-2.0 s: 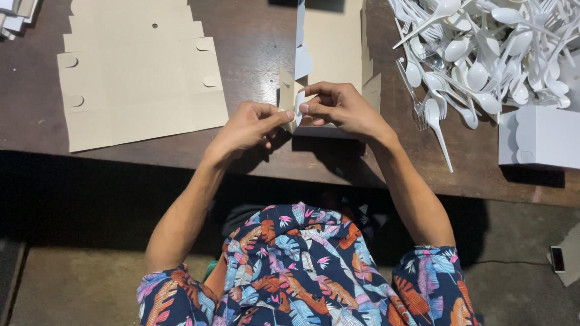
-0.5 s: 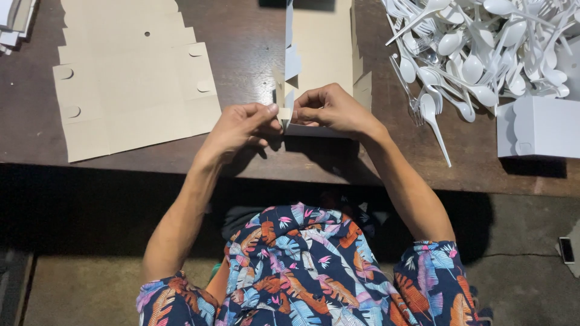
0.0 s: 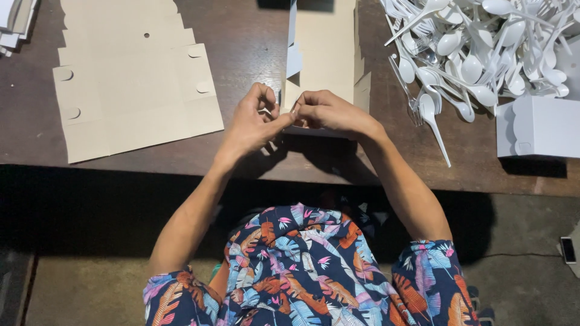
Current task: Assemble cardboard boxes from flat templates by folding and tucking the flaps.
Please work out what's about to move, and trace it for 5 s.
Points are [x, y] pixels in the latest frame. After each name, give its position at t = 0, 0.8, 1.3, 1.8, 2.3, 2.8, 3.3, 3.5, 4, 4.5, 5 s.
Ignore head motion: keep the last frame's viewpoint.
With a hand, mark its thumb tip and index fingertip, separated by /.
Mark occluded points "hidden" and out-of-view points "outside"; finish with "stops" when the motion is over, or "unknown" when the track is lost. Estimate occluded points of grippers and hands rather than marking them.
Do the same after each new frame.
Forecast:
white cardboard box with scalloped lid: [323, 74] [325, 71] [326, 69] [331, 64] [334, 72] [330, 66] [334, 69] stops
left hand: [294, 117]/[273, 102] [296, 116]/[282, 96] [336, 36]/[328, 45] [371, 51]/[348, 51] [367, 65]/[358, 76] [365, 93]/[356, 89] [362, 93]/[358, 86] [362, 94]/[360, 85] [361, 95]/[362, 82] [364, 95]/[364, 81] [364, 98]/[365, 79]
right hand: [293, 110]/[296, 119] [293, 111]/[294, 114] [366, 66]/[373, 74] [365, 76]/[364, 86] [369, 78]/[366, 85] [368, 78]/[365, 84] [372, 80]/[368, 84] [371, 81]/[368, 84] [373, 83]/[369, 86] [372, 87]/[370, 89] [379, 81]/[375, 85]

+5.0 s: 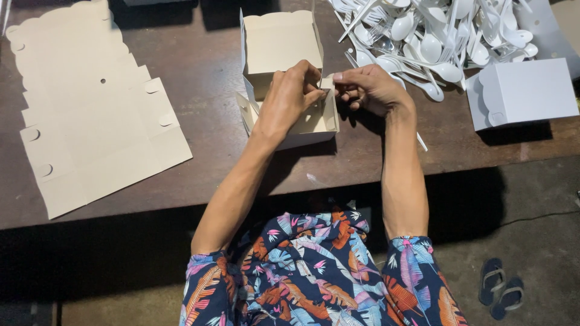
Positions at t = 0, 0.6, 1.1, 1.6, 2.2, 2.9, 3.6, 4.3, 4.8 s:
white cardboard box with scalloped lid: [287, 80] [289, 79] [289, 79] [287, 82] [283, 84] [280, 83] [276, 81] [280, 78] [276, 76]
left hand: [324, 97]/[321, 79] [320, 95]/[323, 79] [324, 90]/[327, 77] [245, 71]/[231, 78] [244, 98]/[243, 103] [243, 98]/[242, 107] [242, 85]/[242, 102] [250, 93]/[245, 84] [244, 92]/[243, 86]
right hand: [333, 79]/[332, 83] [331, 83]/[329, 81] [330, 81]/[329, 80] [326, 53]/[333, 56] [249, 91]/[250, 89] [249, 97]/[248, 94] [247, 98]/[248, 101] [247, 100]/[254, 108] [305, 10]/[323, 1]

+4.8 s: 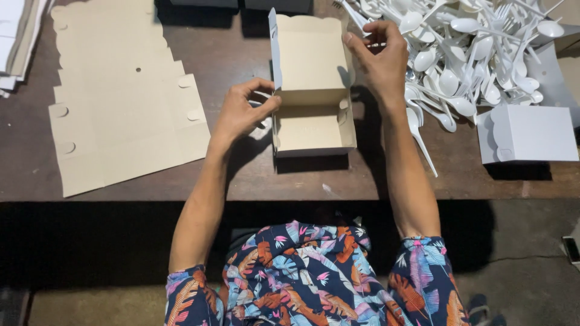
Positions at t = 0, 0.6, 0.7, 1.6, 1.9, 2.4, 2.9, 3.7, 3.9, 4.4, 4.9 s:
white cardboard box with scalloped lid: [312, 89] [318, 82] [318, 82] [316, 88] [315, 90] [315, 96] [315, 100] stops
left hand: [279, 100]/[278, 94] [321, 66]/[302, 53] [356, 59]/[340, 48] [362, 7]/[362, 0] [357, 3]/[360, 1] [352, 27]/[352, 20] [356, 51]/[356, 35] [353, 49]/[357, 38] [353, 51]/[357, 42] [352, 48]/[355, 39] [356, 41]/[358, 40]
right hand: [348, 35]/[364, 29] [363, 32]/[372, 20] [365, 32]/[374, 20] [363, 39]/[366, 34] [365, 38]/[368, 37] [365, 40]/[364, 42] [361, 42]/[358, 47] [359, 44]/[357, 52] [358, 47]/[357, 53] [356, 48]/[355, 52] [362, 41]/[359, 44]

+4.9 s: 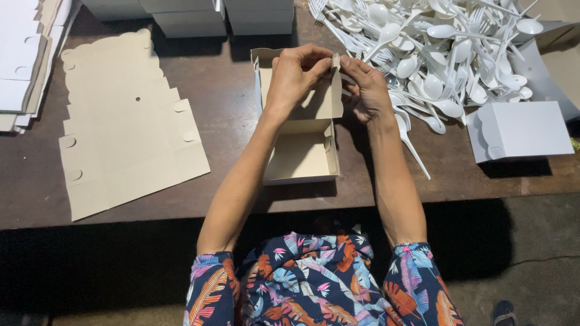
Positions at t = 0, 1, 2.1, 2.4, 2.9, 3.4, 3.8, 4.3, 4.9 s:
left hand: [334, 60]/[335, 58] [333, 67]/[336, 54] [261, 68]/[261, 67] [262, 63]/[260, 66] [258, 65]/[259, 64] [264, 63]/[267, 61] [265, 61]/[270, 60] [271, 62]/[271, 62] [268, 58]/[271, 62]
right hand: [341, 59]/[340, 61] [337, 65]/[336, 61] [265, 50]/[259, 51] [276, 45]/[264, 43] [266, 58]/[263, 55] [273, 64]/[281, 50] [276, 60]/[278, 56] [276, 61]/[277, 58] [272, 64]/[272, 64]

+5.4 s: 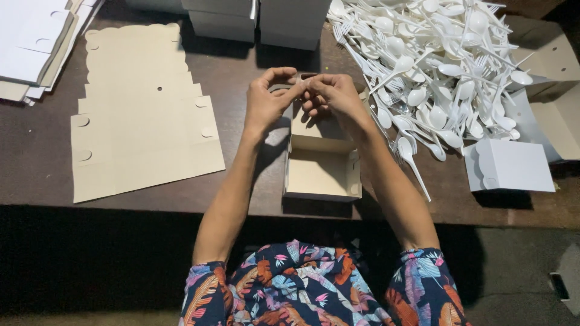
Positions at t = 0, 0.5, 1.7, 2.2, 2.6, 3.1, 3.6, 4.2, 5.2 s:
white cardboard box with scalloped lid: [324, 138] [325, 133] [336, 150] [330, 158] [325, 154] [324, 147] [341, 107] [346, 117] [328, 122]
left hand: [303, 84]/[292, 69] [295, 83]/[292, 68] [293, 135]/[307, 117] [287, 185]/[301, 172] [280, 184]/[297, 172] [290, 181]/[293, 126] [322, 145]/[294, 83] [295, 127]/[302, 91] [281, 106]/[286, 92]
right hand: [305, 85]/[300, 88] [348, 69]/[357, 62] [372, 145]/[379, 124] [362, 185]/[360, 177] [354, 188]/[351, 180] [349, 163]/[352, 125] [364, 114]/[365, 96] [375, 109]/[374, 92] [367, 111]/[349, 95]

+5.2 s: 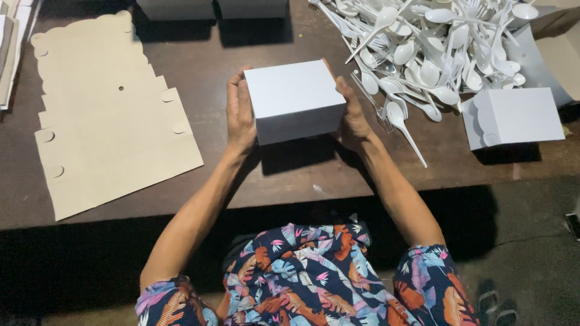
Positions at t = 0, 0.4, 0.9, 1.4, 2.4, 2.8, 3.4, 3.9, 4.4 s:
white cardboard box with scalloped lid: [295, 100] [310, 85] [422, 86] outside outside stops
flat beige cardboard box template: [110, 116] [110, 116] [110, 116] [110, 116] [110, 116] [110, 116] [163, 100] [167, 94] [170, 94]
left hand: [245, 87]/[252, 70] [260, 84]/[260, 74] [352, 103]/[346, 75] [562, 153]/[549, 102] [395, 109]/[407, 79] [172, 83]/[126, 73] [157, 96]/[104, 109] [152, 95]/[100, 84] [126, 92]/[111, 98]
right hand: [342, 79]/[323, 62] [351, 80]/[347, 64] [473, 82]/[445, 67] outside outside [304, 111]/[306, 92] [240, 127]/[243, 103] [250, 134]/[247, 106] [250, 134]/[248, 107]

